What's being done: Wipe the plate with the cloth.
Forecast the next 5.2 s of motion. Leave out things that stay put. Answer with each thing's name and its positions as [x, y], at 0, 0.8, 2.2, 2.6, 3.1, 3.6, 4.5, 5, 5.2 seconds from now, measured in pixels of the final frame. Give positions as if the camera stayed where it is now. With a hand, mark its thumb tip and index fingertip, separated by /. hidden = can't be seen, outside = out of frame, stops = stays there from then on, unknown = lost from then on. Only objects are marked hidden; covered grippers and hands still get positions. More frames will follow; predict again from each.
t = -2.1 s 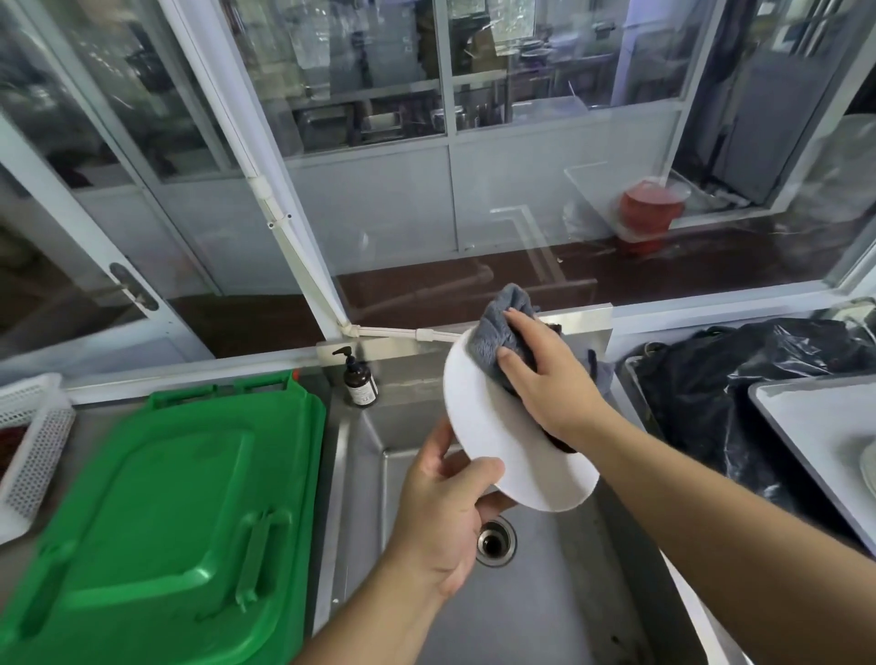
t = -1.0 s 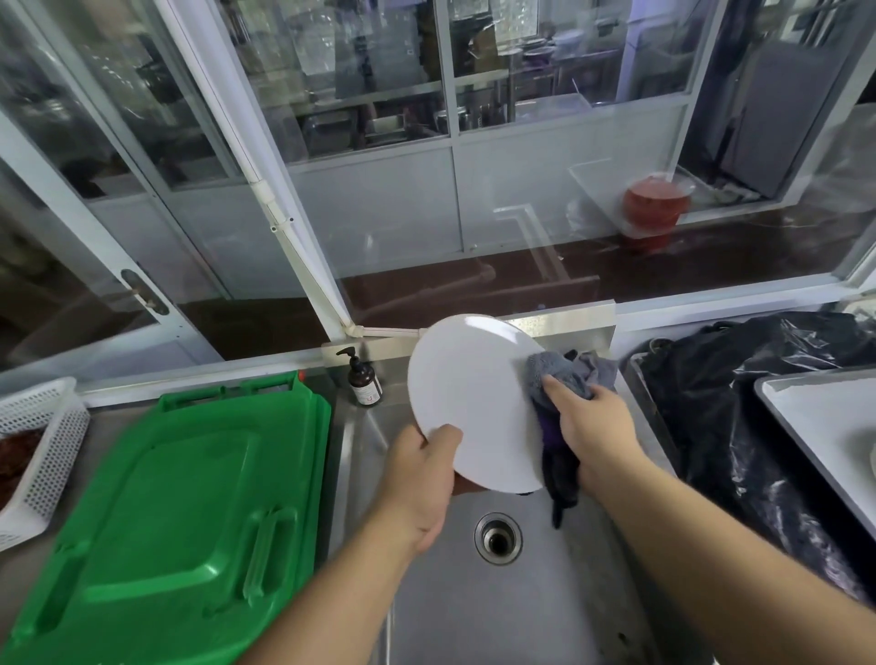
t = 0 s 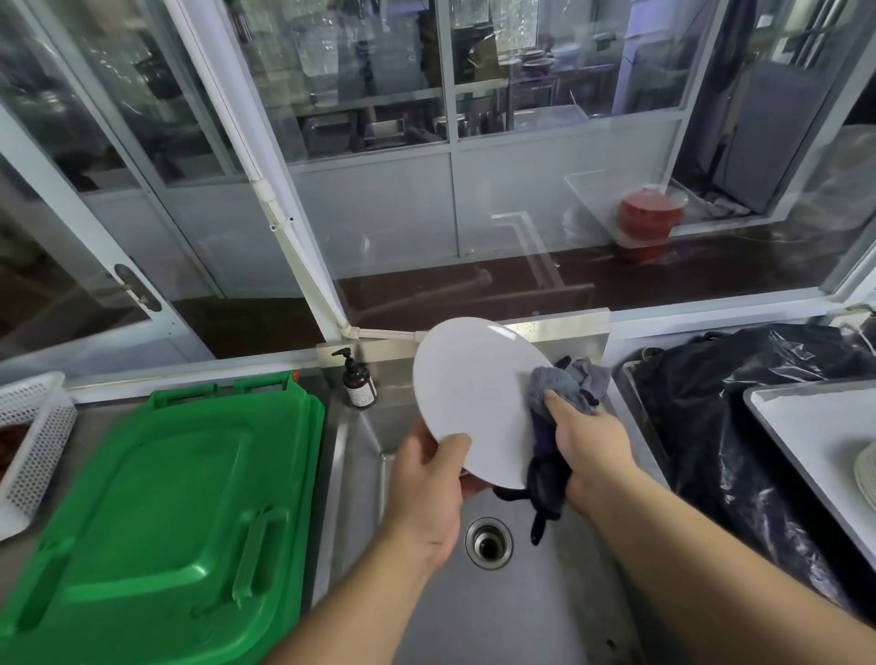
white round plate: [486, 402] [475, 397] [505, 436] [495, 396] [497, 409] [506, 416] [496, 399] [500, 416] [489, 417]
grey and purple cloth: [550, 432] [554, 400] [577, 422] [554, 429] [560, 430] [505, 436] [492, 420] [538, 433] [553, 440]
left hand: [472, 440]/[475, 405] [464, 433]/[464, 398] [449, 429]/[468, 422] [487, 445]/[487, 410] [482, 441]/[487, 410] [482, 446]/[493, 431] [493, 453]/[497, 417] [523, 484]/[506, 410] [528, 480]/[500, 412]
right hand: [542, 389]/[548, 405] [536, 358]/[542, 369] [554, 388]/[560, 393] [550, 388]/[553, 405] [552, 396]/[554, 401] [500, 465]/[490, 423] [484, 399]/[479, 374] [499, 396]/[503, 393] [511, 404]/[516, 397]

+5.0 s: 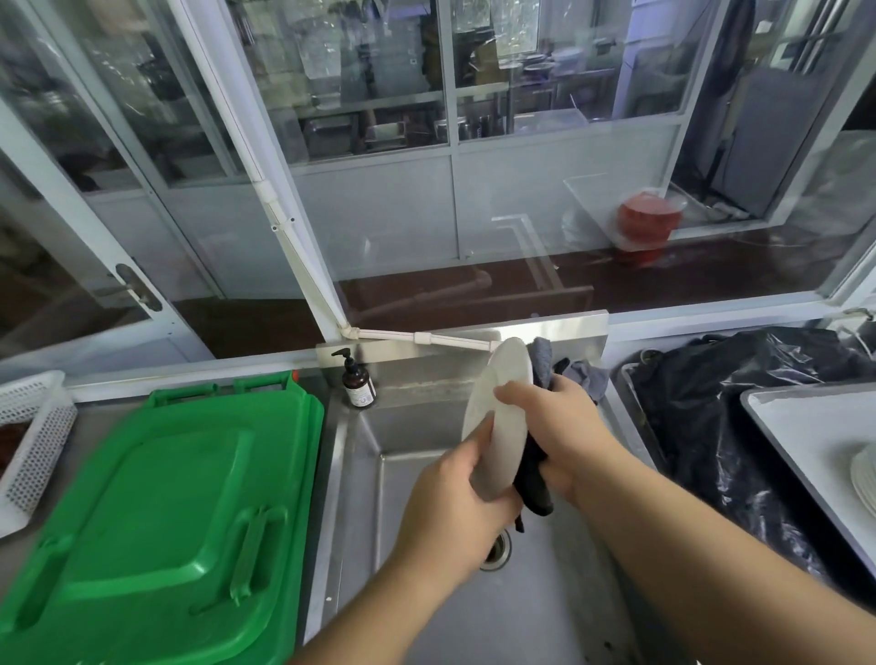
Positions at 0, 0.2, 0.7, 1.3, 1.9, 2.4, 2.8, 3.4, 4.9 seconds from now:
white round plate: [498, 415] [487, 416] [474, 433] [469, 447] [485, 418] [494, 424] [482, 422] [471, 421] [479, 433]
grey and purple cloth: [535, 432] [550, 439] [566, 458] [569, 457] [557, 448] [581, 428] [558, 443] [547, 440] [567, 428]
left hand: [520, 482]/[503, 409] [525, 478]/[497, 411] [405, 429]/[423, 422] [408, 444]/[416, 424] [472, 451]/[469, 425] [444, 431]/[453, 410] [478, 456]/[476, 432] [433, 418]/[434, 398] [411, 406]/[435, 397]
right hand: [497, 395]/[501, 392] [509, 403]/[514, 396] [560, 366]/[520, 390] [537, 413]/[518, 427] [550, 406]/[535, 407] [556, 376]/[537, 384] [545, 396]/[533, 402] [535, 390]/[519, 398] [539, 375]/[527, 386]

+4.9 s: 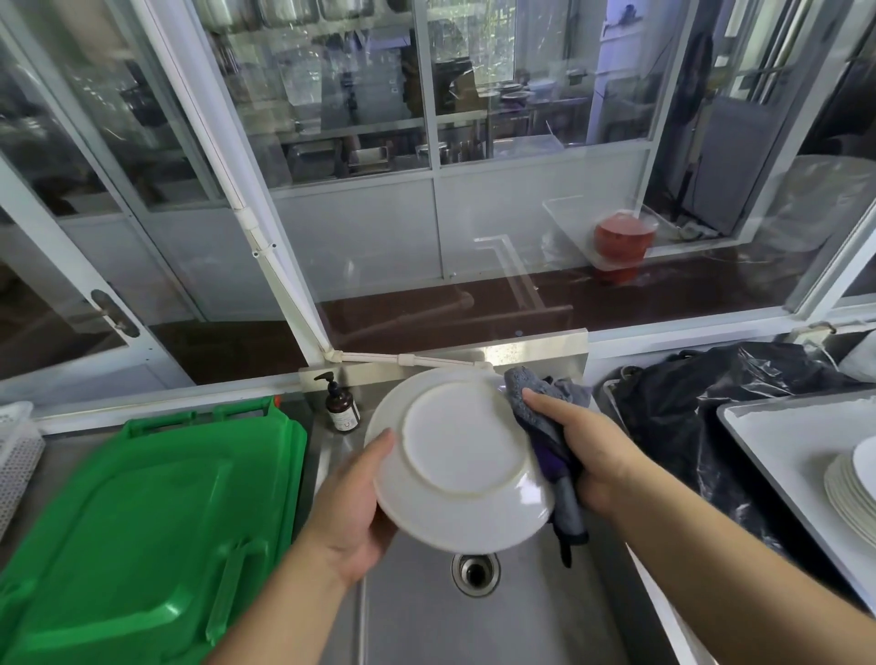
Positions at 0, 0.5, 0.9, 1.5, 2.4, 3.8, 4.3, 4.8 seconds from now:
white round plate: [461, 458] [456, 444] [458, 452] [463, 452] [468, 452] [492, 470] [505, 431] [485, 448]
grey and purple cloth: [547, 450] [525, 467] [547, 442] [549, 456] [475, 412] [511, 415] [529, 488] [561, 503]
left hand: [392, 432]/[416, 423] [435, 466]/[436, 447] [392, 421]/[416, 415] [416, 470]/[434, 451] [479, 472]/[492, 447] [499, 506]/[513, 478] [484, 536]/[507, 458] [472, 526]/[488, 463]
right hand: [518, 398]/[508, 409] [519, 415]/[511, 425] [518, 388]/[508, 397] [525, 404]/[517, 417] [468, 418]/[458, 372] [506, 365]/[500, 368] [545, 375]/[493, 409] [542, 445]/[537, 433]

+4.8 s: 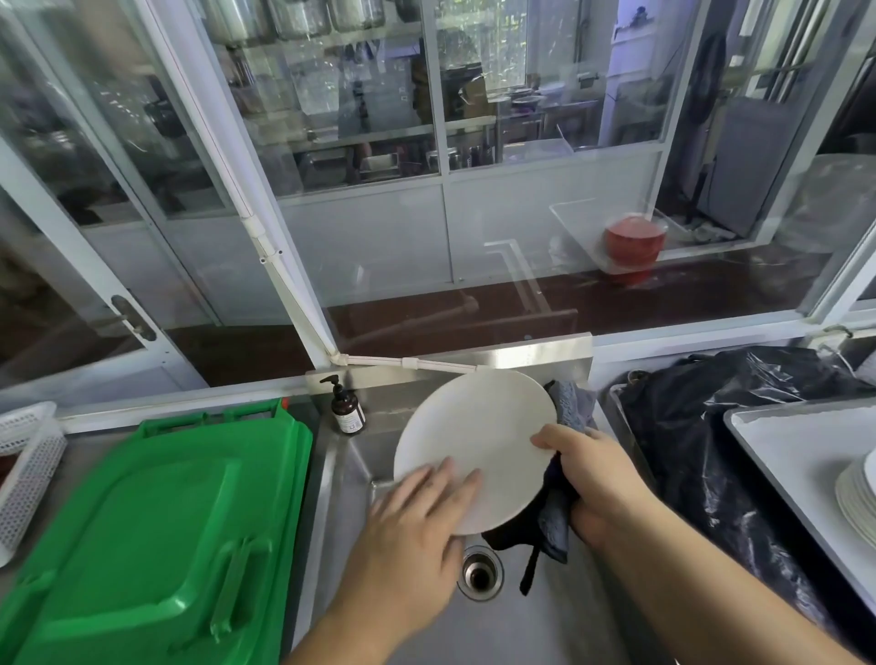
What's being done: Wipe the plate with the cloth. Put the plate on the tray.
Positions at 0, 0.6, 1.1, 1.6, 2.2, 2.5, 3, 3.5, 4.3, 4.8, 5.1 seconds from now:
white round plate: [476, 450] [504, 483] [595, 563] outside hidden hidden hidden outside outside outside outside
grey and purple cloth: [550, 505] [613, 555] outside outside hidden hidden hidden hidden outside outside outside
left hand: [462, 526]/[479, 464] [416, 488]/[438, 480] [491, 520]/[518, 522] outside unknown
right hand: [532, 447]/[528, 435] [578, 490]/[579, 476] [703, 636]/[711, 623] outside unknown

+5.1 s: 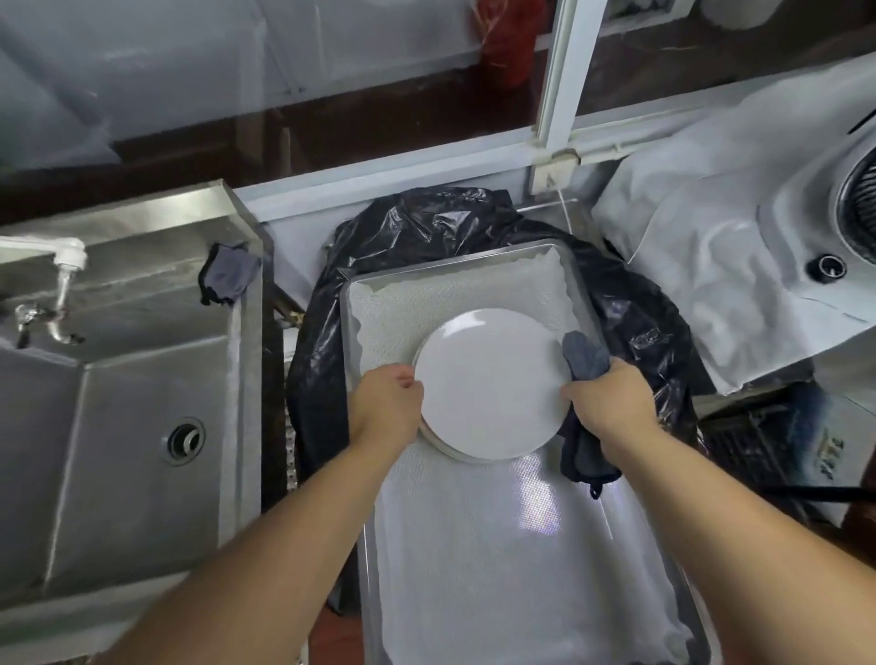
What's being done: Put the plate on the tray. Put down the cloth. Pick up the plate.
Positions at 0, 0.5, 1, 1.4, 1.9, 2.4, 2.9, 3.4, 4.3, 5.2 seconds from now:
grey and purple cloth: [584, 414] [580, 407] [605, 477] [476, 620] [293, 662] [216, 606] [223, 581] stops
stack of white plates: [482, 454] [482, 454] [482, 454] [482, 454] [482, 454] [482, 454] [482, 454] [482, 454] [482, 454] [486, 395]
left hand: [409, 389]/[422, 391] [406, 387]/[424, 382] [400, 471]/[394, 450] [392, 592]/[378, 511] [232, 636]/[243, 598] [168, 594]/[176, 578] [168, 598]/[179, 573] [203, 553]/[208, 516] [400, 433]/[399, 426] [436, 370]/[432, 384]
right hand: [573, 392]/[578, 380] [561, 391]/[575, 390] [579, 445]/[592, 434] [432, 626]/[427, 572] outside/[257, 636] [243, 595]/[248, 588] [260, 559]/[287, 524] [291, 537]/[321, 498] [560, 386]/[564, 406] [513, 362]/[514, 371]

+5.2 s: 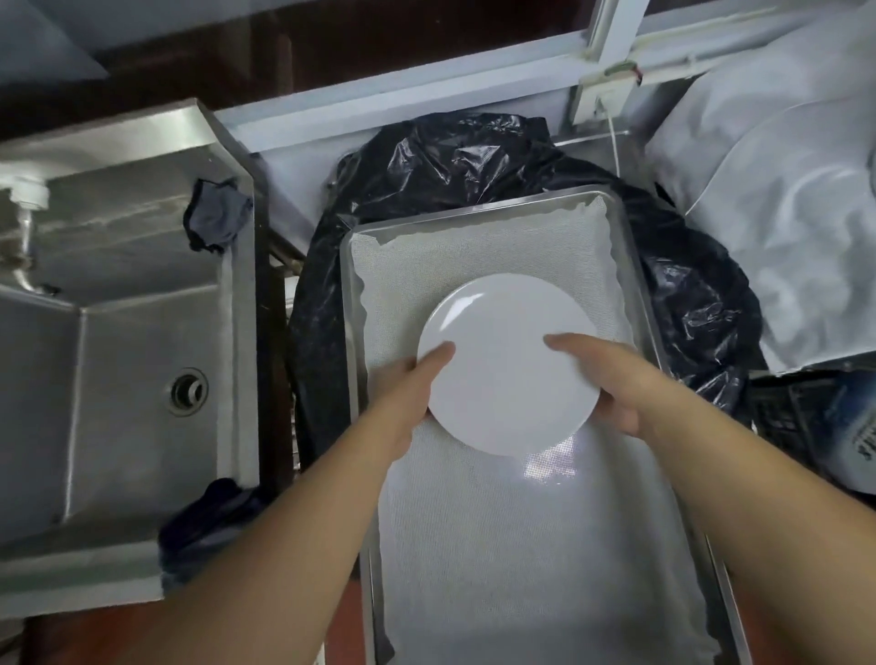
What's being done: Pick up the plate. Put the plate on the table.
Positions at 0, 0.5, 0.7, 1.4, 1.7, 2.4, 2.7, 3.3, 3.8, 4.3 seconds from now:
white round plate: [508, 363] [510, 372] [518, 396] [527, 582] outside outside outside outside hidden hidden
stack of white plates: [508, 376] [510, 383] [517, 408] [532, 594] outside outside outside outside hidden hidden
left hand: [450, 345]/[446, 358] [456, 352]/[448, 354] [458, 374]/[448, 371] [445, 600]/[443, 568] outside outside outside unknown
right hand: [543, 340]/[542, 348] [545, 351]/[543, 358] [556, 375]/[550, 379] [570, 557]/[556, 517] outside outside outside outside unknown

